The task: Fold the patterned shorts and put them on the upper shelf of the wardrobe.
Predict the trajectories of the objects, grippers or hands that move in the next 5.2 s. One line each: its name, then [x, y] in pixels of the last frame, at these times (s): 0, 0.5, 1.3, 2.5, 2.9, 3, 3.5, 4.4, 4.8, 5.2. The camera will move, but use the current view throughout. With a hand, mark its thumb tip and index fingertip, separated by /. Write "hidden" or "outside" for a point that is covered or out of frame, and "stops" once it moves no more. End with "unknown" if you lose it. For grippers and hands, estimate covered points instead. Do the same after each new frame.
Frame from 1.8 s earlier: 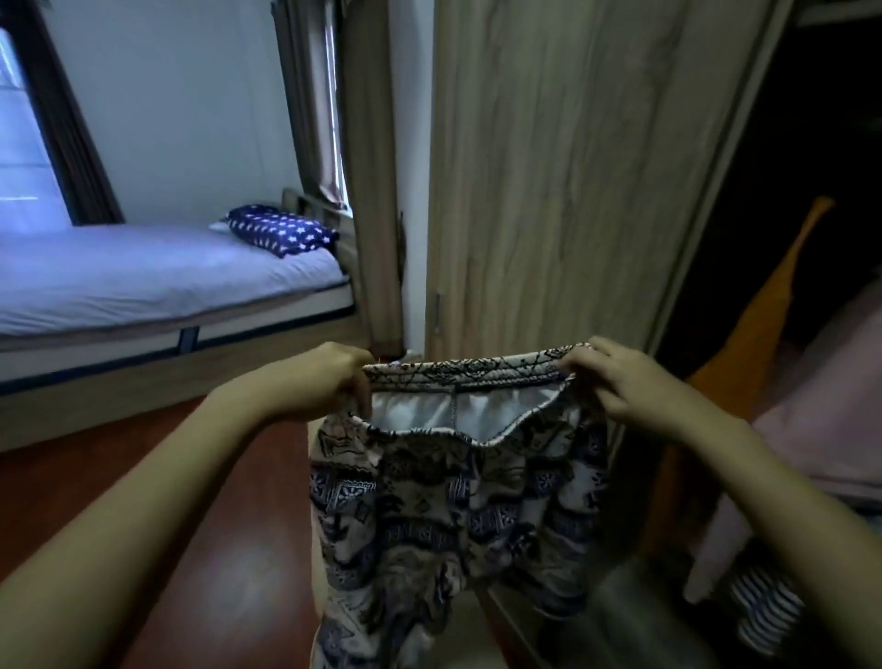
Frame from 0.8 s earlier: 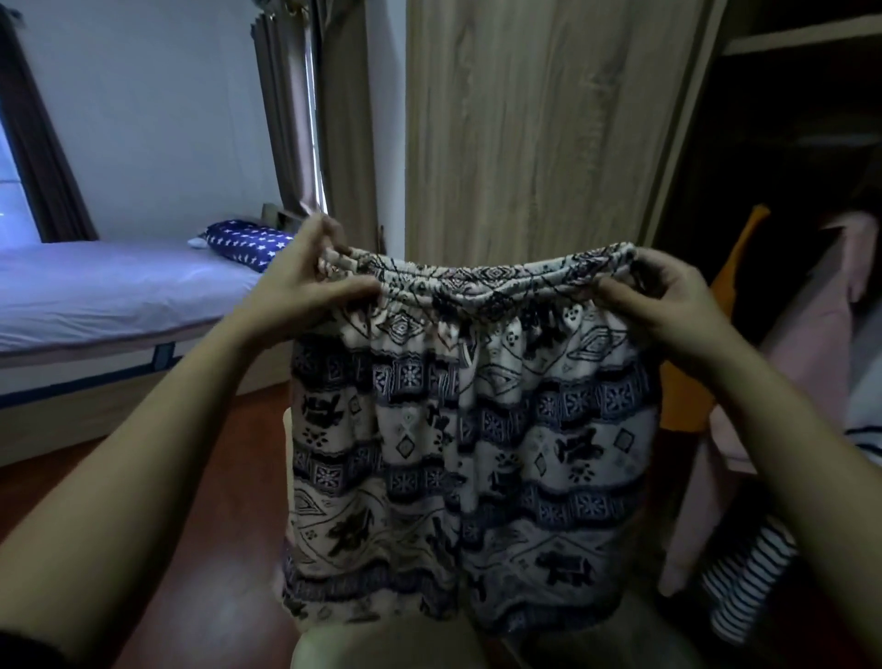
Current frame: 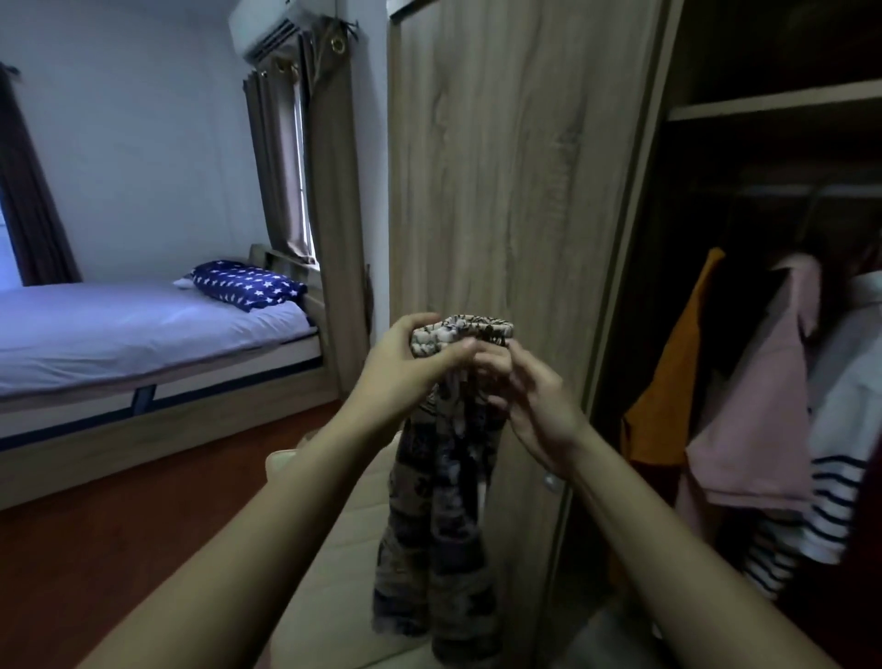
elephant-patterned shorts: [444, 490] [464, 535] [365, 517] outside outside outside outside outside outside outside
left hand: [478, 341]/[452, 324] [425, 398]/[446, 350] [290, 410]/[273, 384] outside outside outside outside outside outside outside
right hand: [496, 346]/[451, 353] [482, 417]/[480, 367] [503, 543]/[490, 534] outside outside outside outside outside outside outside

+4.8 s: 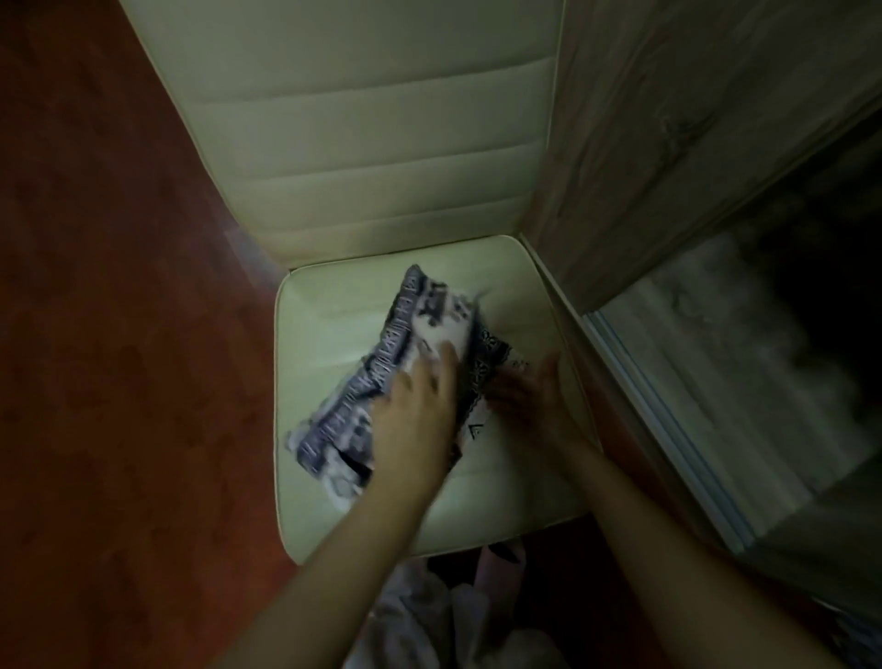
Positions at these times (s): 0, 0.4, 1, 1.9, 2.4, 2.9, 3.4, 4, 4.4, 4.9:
elephant-patterned shorts: [402, 386] [414, 390] [418, 376] [423, 361] [430, 366] [428, 366] [429, 370] hidden hidden hidden
left hand: [422, 401]/[431, 351] [434, 481]/[433, 413] [336, 310]/[320, 319] [308, 349]/[307, 376] [335, 367]/[318, 387] [374, 370]/[332, 358] [380, 386]/[337, 335] outside unknown
right hand: [552, 363]/[481, 366] [497, 340]/[502, 348] [508, 314]/[506, 331] [521, 339]/[532, 351] [524, 350]/[539, 355] [471, 369]/[503, 346] [471, 388]/[497, 348] outside unknown

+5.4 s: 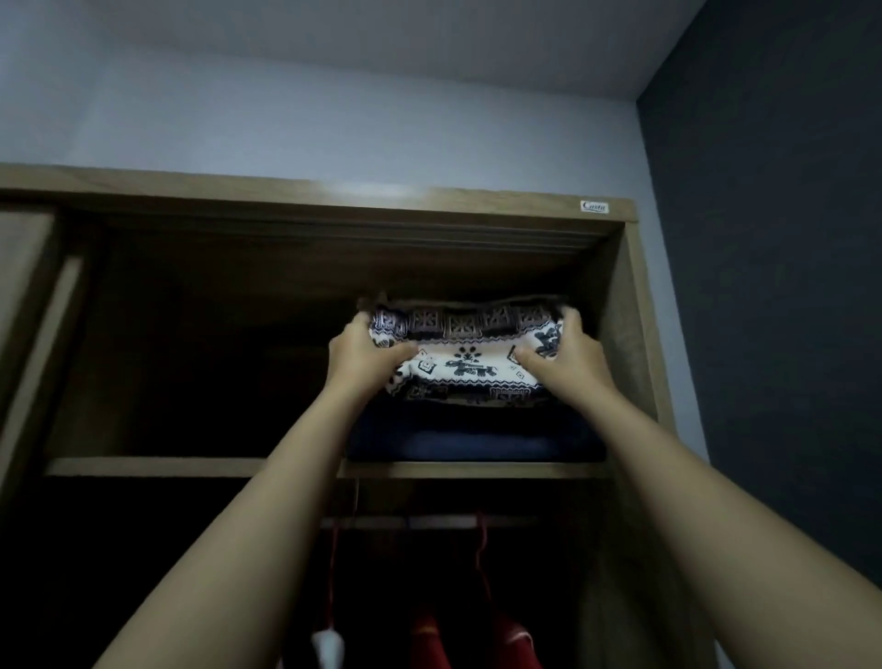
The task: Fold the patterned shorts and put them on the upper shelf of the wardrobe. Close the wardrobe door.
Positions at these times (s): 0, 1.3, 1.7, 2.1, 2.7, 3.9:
elephant-patterned shorts: [466, 352] [487, 408] hidden hidden hidden hidden
wooden sliding wardrobe door: [19, 283] [19, 283] [19, 283] [19, 283] outside outside
left hand: [418, 345]/[377, 320] [344, 473]/[339, 423] outside outside outside outside
right hand: [514, 348]/[557, 313] [393, 579]/[408, 521] outside unknown

